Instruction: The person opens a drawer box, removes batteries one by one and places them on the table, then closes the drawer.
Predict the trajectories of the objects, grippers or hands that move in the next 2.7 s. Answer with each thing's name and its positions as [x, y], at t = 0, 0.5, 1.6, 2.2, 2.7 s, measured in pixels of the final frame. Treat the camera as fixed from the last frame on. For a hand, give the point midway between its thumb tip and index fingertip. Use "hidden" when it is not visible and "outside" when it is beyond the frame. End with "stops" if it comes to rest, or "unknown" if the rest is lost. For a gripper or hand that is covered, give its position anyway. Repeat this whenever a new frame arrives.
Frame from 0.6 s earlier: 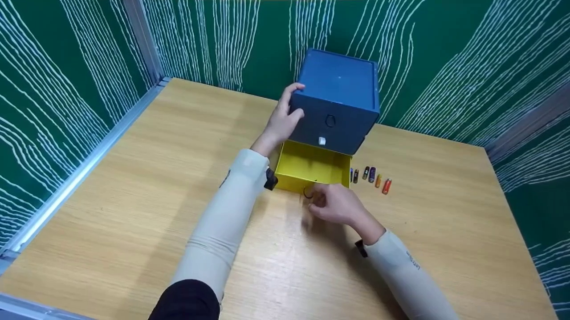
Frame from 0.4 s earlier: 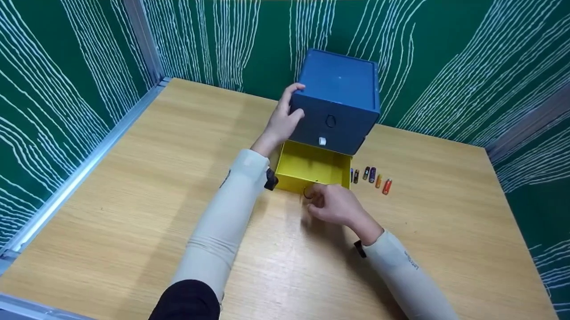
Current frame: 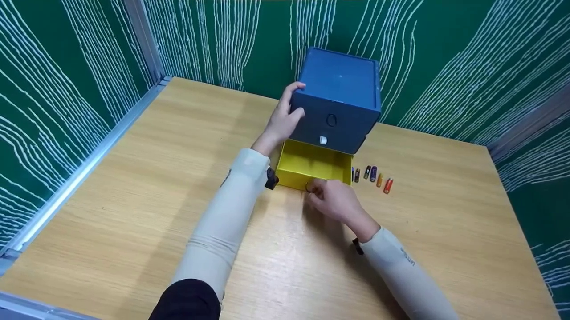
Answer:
yellow plastic drawer: [313, 169] [314, 165] [313, 154] stops
right hand: [319, 192] [320, 183] [326, 166] [327, 162] [327, 161]

